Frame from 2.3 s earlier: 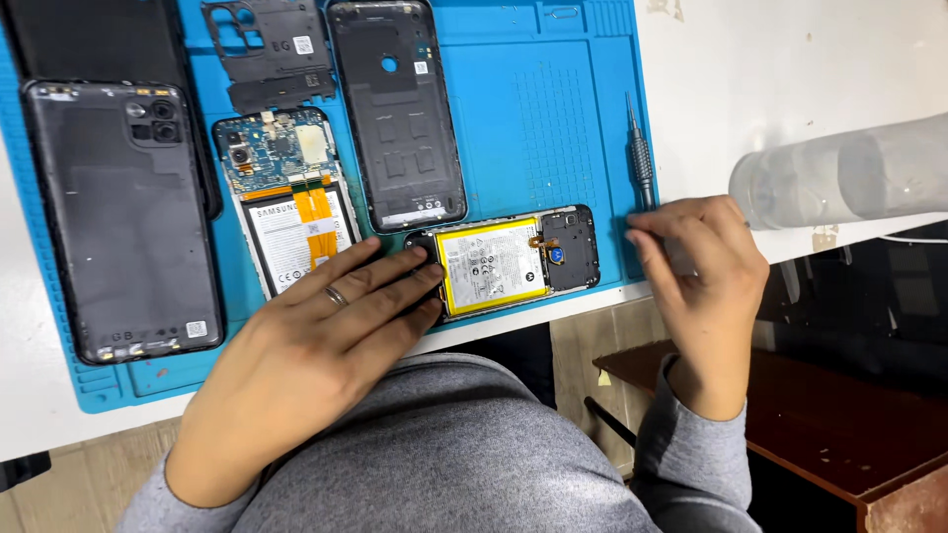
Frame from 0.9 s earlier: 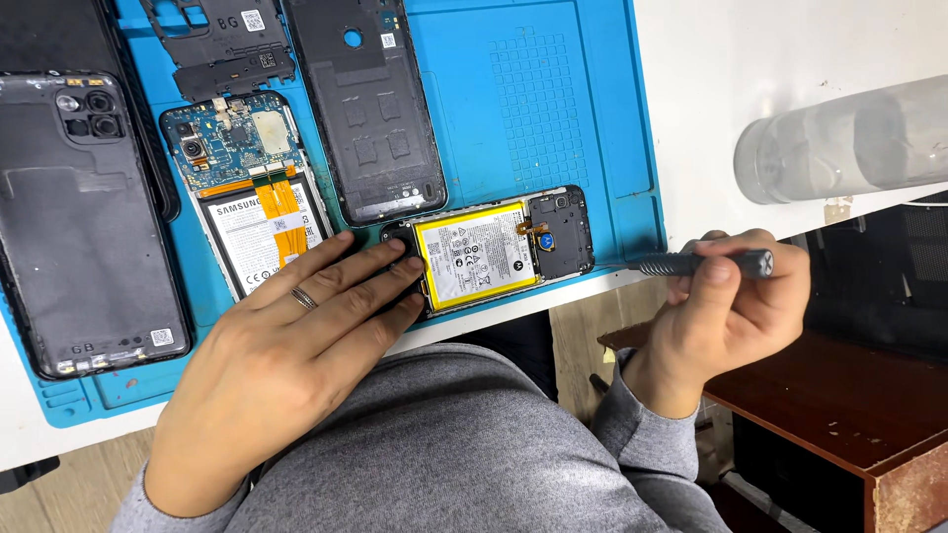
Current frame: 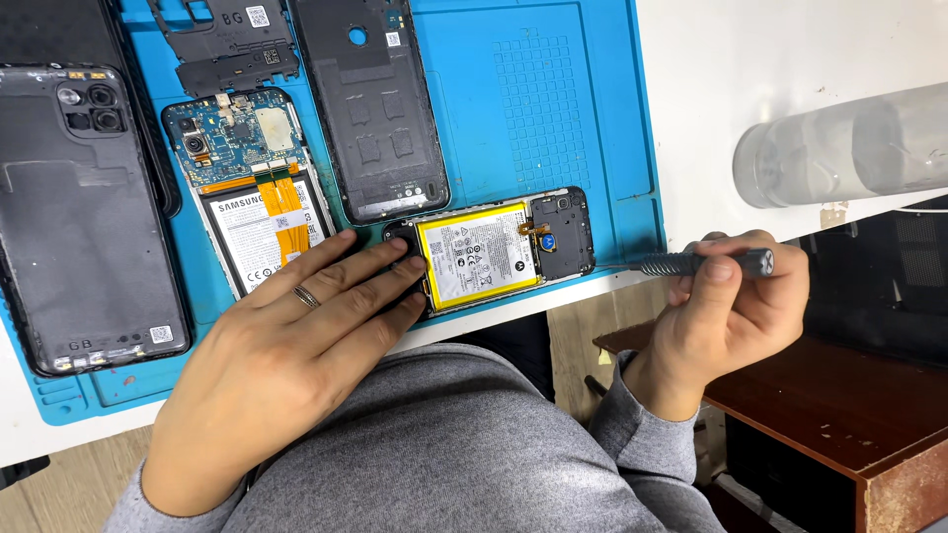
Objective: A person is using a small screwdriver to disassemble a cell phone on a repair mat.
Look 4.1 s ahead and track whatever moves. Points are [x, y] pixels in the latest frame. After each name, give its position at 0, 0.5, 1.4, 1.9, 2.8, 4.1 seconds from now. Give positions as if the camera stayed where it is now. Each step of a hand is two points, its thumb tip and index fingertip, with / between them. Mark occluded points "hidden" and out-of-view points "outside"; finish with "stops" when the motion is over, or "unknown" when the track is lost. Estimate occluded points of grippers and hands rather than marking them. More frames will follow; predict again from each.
small gray metal screwdriver: [684, 265] [684, 265] [669, 264] [674, 249] [674, 263] [574, 254]
right hand: [734, 259]/[722, 267] [734, 255]/[714, 260] [654, 283]/[654, 257] [681, 239]/[700, 214] [672, 255]/[699, 258] [548, 254]/[565, 228]

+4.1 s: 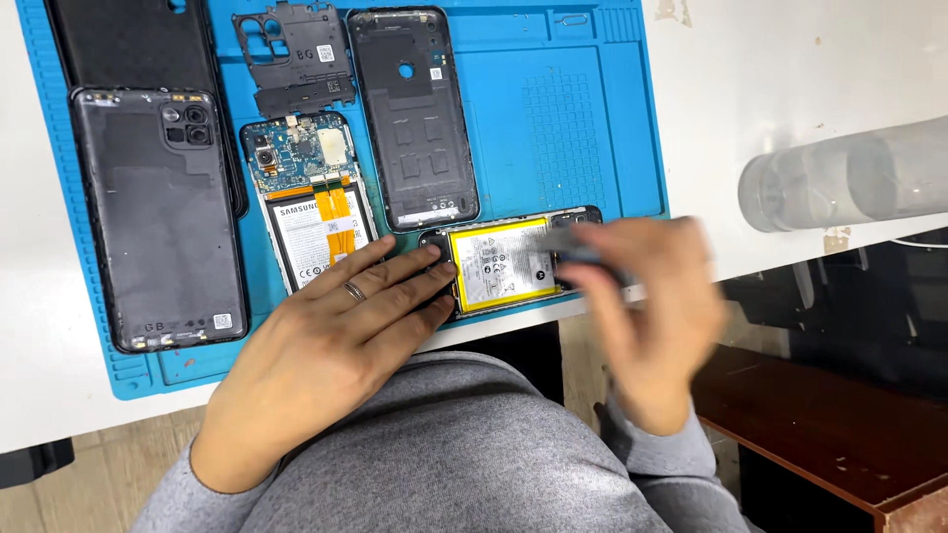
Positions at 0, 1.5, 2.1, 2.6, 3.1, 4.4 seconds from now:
small gray metal screwdriver: [590, 259] [709, 263] [690, 263] [691, 268] [693, 282] [676, 269]
left hand: [428, 324]/[449, 303] [427, 325]/[468, 303] stops
right hand: [566, 260]/[581, 237] [723, 269]/[736, 242] [688, 264]/[720, 256] [688, 269]/[716, 259] [691, 285]/[688, 257] [675, 268]/[688, 257]

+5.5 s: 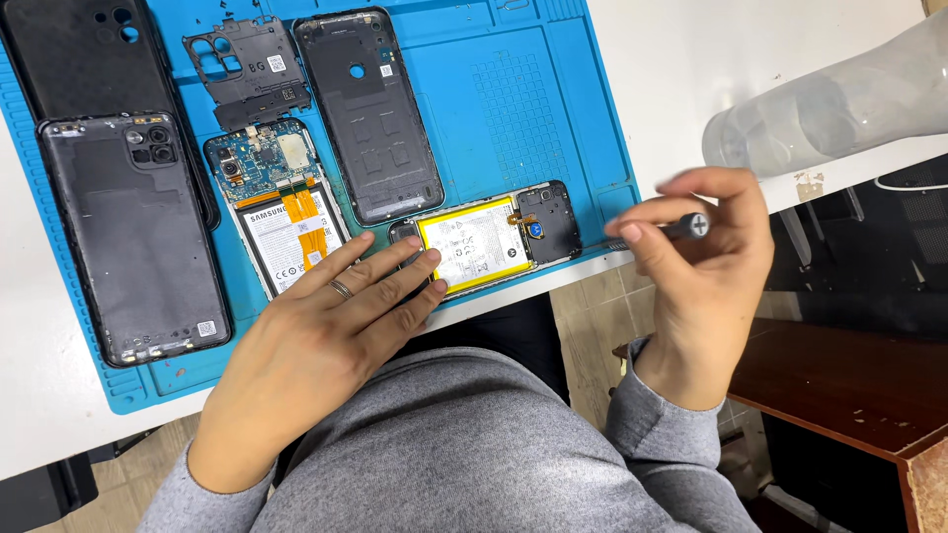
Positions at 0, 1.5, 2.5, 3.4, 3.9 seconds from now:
small gray metal screwdriver: [655, 234] [651, 226] [643, 218] [605, 154] [605, 156]
right hand: [618, 215]/[674, 191] [655, 228]/[674, 190] [655, 211]/[644, 207] [623, 186]/[614, 184] [577, 254]/[583, 254]

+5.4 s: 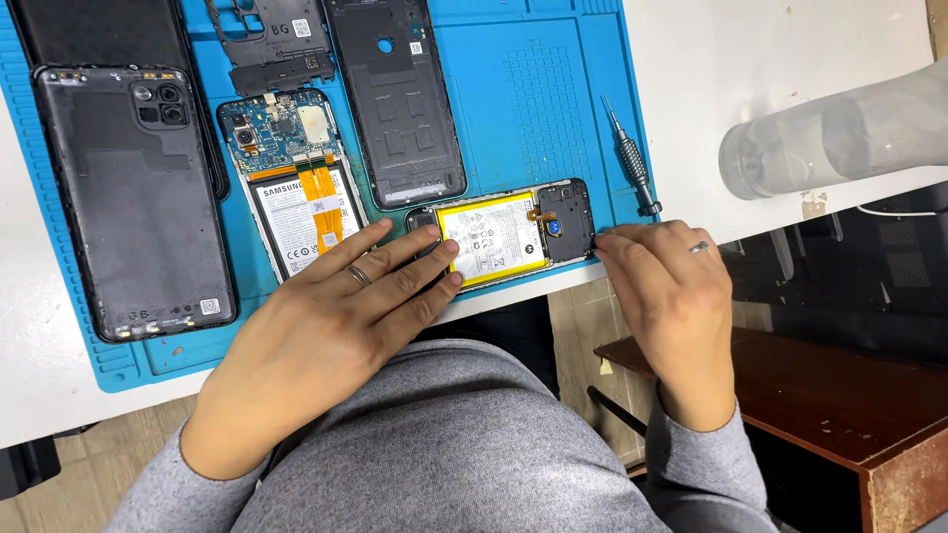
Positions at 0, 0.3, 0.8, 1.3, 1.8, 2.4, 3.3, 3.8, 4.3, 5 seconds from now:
small gray metal screwdriver: [631, 158] [631, 158] [631, 158] [631, 158] [654, 162] [697, 124] [683, 230] [671, 248] [681, 241] [676, 238]
right hand: [606, 242]/[603, 243] [616, 240]/[601, 243] [613, 236]/[599, 242] [653, 223]/[639, 220] [673, 186]/[678, 192] [684, 124]/[683, 117] [673, 231]/[663, 226] [670, 251]/[648, 232] [646, 232]/[669, 237] [673, 236]/[657, 229]

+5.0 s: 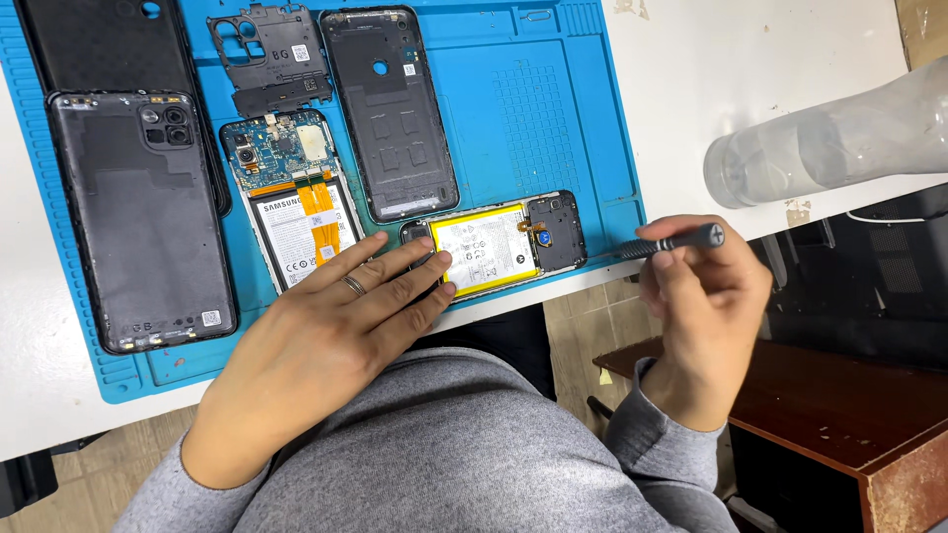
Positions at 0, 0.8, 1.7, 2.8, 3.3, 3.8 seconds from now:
small gray metal screwdriver: [664, 244] [674, 238] [668, 256] [647, 261] [631, 254] [619, 254]
right hand: [662, 243]/[646, 237] [648, 233]/[674, 231] [644, 248]/[649, 248] [633, 263]/[645, 248] [614, 252]/[625, 247] [595, 253]/[604, 245]

